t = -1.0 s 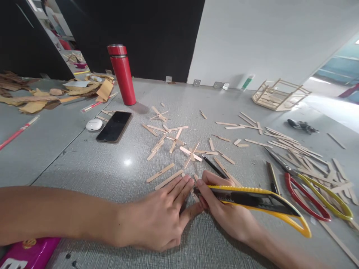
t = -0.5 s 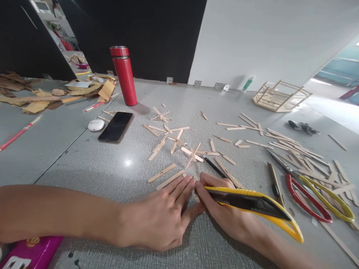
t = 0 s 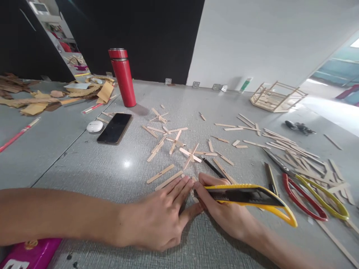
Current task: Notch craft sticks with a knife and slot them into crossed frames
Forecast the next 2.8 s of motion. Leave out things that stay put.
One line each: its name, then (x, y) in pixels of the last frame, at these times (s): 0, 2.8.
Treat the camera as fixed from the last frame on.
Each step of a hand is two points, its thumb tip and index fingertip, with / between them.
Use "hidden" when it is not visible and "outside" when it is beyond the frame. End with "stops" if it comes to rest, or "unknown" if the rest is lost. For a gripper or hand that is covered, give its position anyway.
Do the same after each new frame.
yellow and black utility knife: (247, 197) outside
notched craft stick with pen marks: (195, 182) (243, 205)
left hand: (187, 232)/(203, 201) (240, 199)/(224, 224)
right hand: (194, 183)/(208, 199) (294, 172)/(254, 200)

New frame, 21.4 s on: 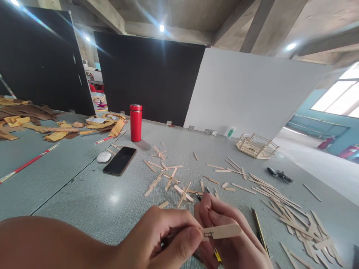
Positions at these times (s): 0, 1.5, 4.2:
yellow and black utility knife: (217, 255) (232, 257) (233, 264)
notched craft stick with pen marks: (218, 232) (178, 249) (182, 247)
scissors with red and yellow handles: hidden (212, 233) (224, 210)
left hand: (210, 232)/outside outside outside/(188, 265)
right hand: (212, 206)/(208, 231) (208, 229)/(209, 218) (185, 234)/(191, 255)

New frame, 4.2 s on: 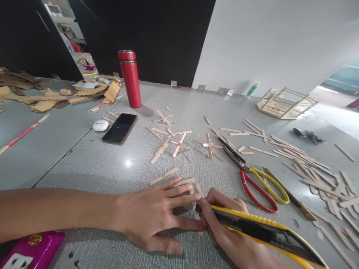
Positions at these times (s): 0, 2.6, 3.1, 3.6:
yellow and black utility knife: (261, 232) hidden (253, 229) (250, 225)
notched craft stick with pen marks: (197, 211) (197, 214) (196, 204) (196, 202)
left hand: (183, 260)/(204, 228) (174, 236)/(206, 224) (177, 242)/(209, 215) (181, 247)/(209, 216)

